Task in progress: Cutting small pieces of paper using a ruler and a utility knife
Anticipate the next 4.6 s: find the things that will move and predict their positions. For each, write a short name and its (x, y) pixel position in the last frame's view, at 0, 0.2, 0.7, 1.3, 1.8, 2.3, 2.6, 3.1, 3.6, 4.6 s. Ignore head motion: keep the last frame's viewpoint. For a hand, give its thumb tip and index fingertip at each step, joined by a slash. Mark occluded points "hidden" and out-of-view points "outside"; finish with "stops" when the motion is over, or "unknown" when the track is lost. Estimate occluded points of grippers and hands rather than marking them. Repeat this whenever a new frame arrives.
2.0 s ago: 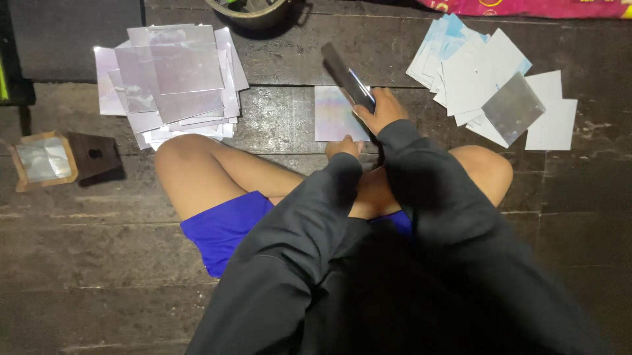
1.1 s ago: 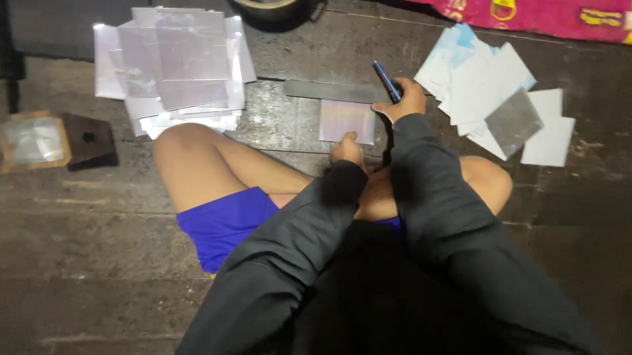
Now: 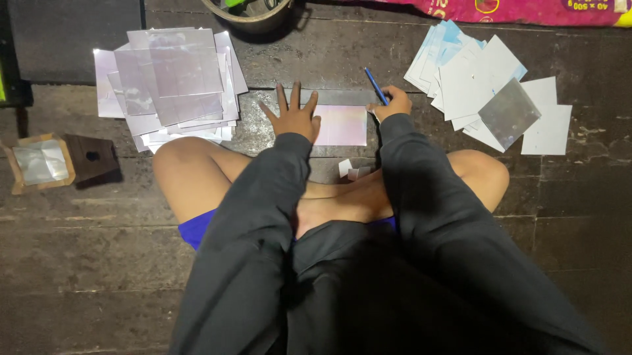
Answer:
metal ruler: (324, 98) (324, 97) (329, 96) (318, 96) (323, 96) (388, 84) (369, 86) (356, 95) (306, 104) (310, 95)
blue utility knife: (377, 88) (384, 84) (339, 113) (350, 106) (333, 94) (403, 88) (384, 94) (376, 93) (318, 104) (376, 76)
shiny square paper sheet: (340, 118) (340, 118) (340, 118) (340, 118) (338, 119) (338, 119) (319, 119) (322, 116) (323, 120) (328, 117)
left hand: (315, 118)/(314, 95) (317, 117)/(316, 94) (321, 118)/(318, 94) (325, 120)/(314, 91) (344, 135)/(309, 112) (336, 137)/(305, 104) (295, 128)/(292, 127) (321, 139)/(317, 143) (322, 142)/(318, 148) (313, 123)/(306, 95)
right hand: (370, 106)/(379, 95) (375, 100)/(386, 87) (345, 117)/(340, 113) (356, 107)/(362, 106) (339, 111)/(348, 93) (387, 110)/(401, 103) (377, 110)/(387, 104) (367, 115)/(379, 103) (328, 114)/(327, 106) (357, 96)/(373, 82)

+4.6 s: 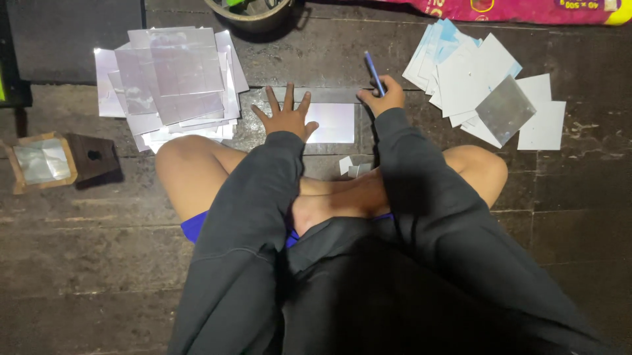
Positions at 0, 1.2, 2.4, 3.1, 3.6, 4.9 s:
metal ruler: (311, 95) (314, 95) (358, 94) (344, 96) (369, 78) (310, 101)
blue utility knife: (375, 76) (324, 106) (368, 100) (355, 102) (378, 92) (372, 93)
left hand: (314, 123)/(307, 95) (318, 125)/(309, 91) (334, 136)/(297, 111) (311, 115)/(308, 115) (318, 141)/(317, 148) (329, 146)/(319, 149)
right hand: (357, 96)/(373, 82) (336, 114)/(336, 113) (363, 118)/(376, 106) (347, 119)/(356, 112) (367, 109)/(376, 96) (368, 108)/(374, 94)

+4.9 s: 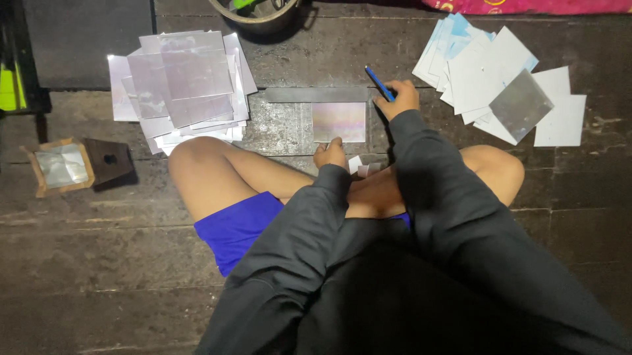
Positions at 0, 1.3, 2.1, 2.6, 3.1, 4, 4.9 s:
metal ruler: (318, 95) (324, 96) (325, 95) (325, 92) (327, 92) (380, 69) (376, 86)
blue utility knife: (380, 85) (366, 90) (376, 85) (336, 108) (361, 103) (392, 78) (488, 76)
shiny square paper sheet: (339, 116) (339, 117) (340, 113) (340, 113) (340, 113) (330, 111) (222, 89)
shiny square paper sheet: (520, 106) (520, 106) (520, 106) (520, 106) (520, 106) (520, 106) (538, 100)
left hand: (337, 140)/(327, 143) (336, 142)/(317, 145) (332, 126)/(321, 92) (330, 128)/(323, 90) (327, 127)/(323, 90) (352, 136)/(316, 104) (215, 103)/(194, 88)
right hand: (377, 100)/(382, 86) (364, 104)/(368, 88) (369, 95)/(377, 82) (341, 113)/(338, 111) (372, 111)/(374, 111) (385, 100)/(405, 90) (465, 94)/(528, 65)

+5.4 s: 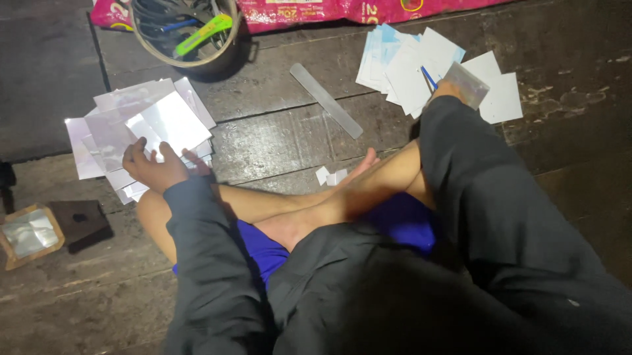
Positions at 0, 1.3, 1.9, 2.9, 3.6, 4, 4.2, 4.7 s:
metal ruler: (327, 101) (327, 101) (327, 101) (324, 94) (322, 98) (287, 126) (277, 121) (273, 122)
blue utility knife: (431, 81) (445, 70) (469, 69) (317, 112) (332, 95) (292, 121) (296, 100) (315, 105)
shiny square paper sheet: (169, 129) (151, 131) stops
shiny square paper sheet: (463, 87) (446, 87) (460, 102) (298, 146) (288, 138) stops
left hand: (165, 144)/(145, 140) (159, 146)/(144, 139) (158, 147)/(144, 138) (277, 151)/(275, 142) (269, 146)/(265, 140) (272, 146)/(267, 141) (274, 144)/(262, 141) (276, 141)/(262, 137)
right hand: (434, 98)/(435, 86) (437, 109)/(452, 60) (475, 81)/(478, 65) (325, 115)/(334, 113) (332, 116)/(343, 100) (301, 136)/(300, 120) (298, 129)/(302, 102) (315, 123)/(322, 108)

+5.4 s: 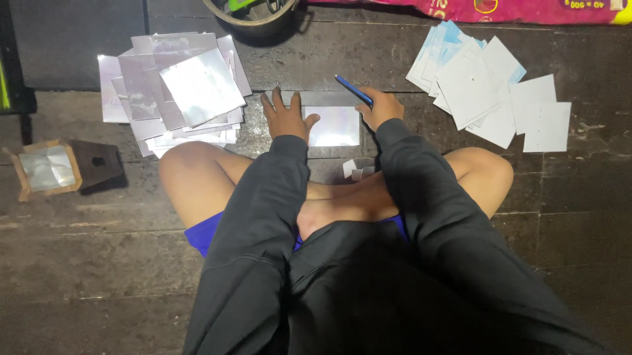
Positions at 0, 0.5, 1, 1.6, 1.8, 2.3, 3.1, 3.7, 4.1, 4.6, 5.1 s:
metal ruler: (316, 99) (316, 99) (318, 96) (311, 94) (314, 95) (313, 93) (316, 93) (316, 95) (307, 91) (384, 87) (366, 91)
blue utility knife: (355, 92) (420, 54) hidden hidden hidden (357, 99) (318, 107) (321, 95) (323, 89) (402, 74) (376, 79)
left hand: (316, 118)/(296, 95) (315, 119)/(298, 95) (315, 115)/(299, 89) (312, 112)/(295, 87) (313, 112)/(296, 87) (314, 117)/(298, 87) (316, 119)/(301, 88) (314, 119)/(300, 88) (315, 117)/(291, 84) (321, 125)/(303, 109) (323, 118)/(296, 107)
right hand: (360, 108)/(362, 91) (395, 73)/(398, 74) (546, 339)/(573, 353) (533, 294)/(586, 297) (532, 273)/(581, 261) (366, 123)/(359, 106) (325, 110)/(329, 106) (359, 106)/(368, 108) (336, 109)/(340, 88) (387, 94)/(397, 94) (358, 94)/(362, 104)

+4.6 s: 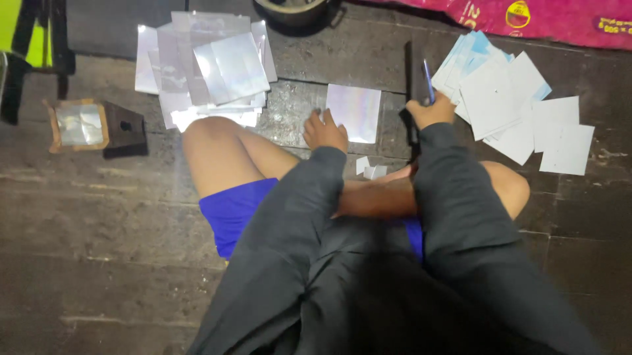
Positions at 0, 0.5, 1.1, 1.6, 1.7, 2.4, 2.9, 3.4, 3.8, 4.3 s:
metal ruler: (410, 94) (391, 95) (388, 91) (359, 102) (355, 109) (345, 95) stops
blue utility knife: (429, 83) (402, 85) (405, 81) (374, 100) (364, 103) (374, 80) (391, 109) (387, 95) (392, 92) (368, 115)
left hand: (342, 124)/(326, 107) (345, 118)/(319, 104) (347, 138)/(342, 144) (350, 137)/(346, 145) (349, 138)/(346, 146) (342, 139)/(346, 128) (340, 124)/(338, 94) (342, 124)/(334, 89) stops
right hand: (411, 101)/(421, 102) (382, 98)/(384, 108) (391, 102)/(398, 102) (372, 122)/(380, 109) (370, 124)/(375, 110) (361, 106)/(383, 84) (395, 118)/(396, 110) (382, 111)/(392, 100) (387, 108)/(395, 101) (376, 120)/(371, 112)

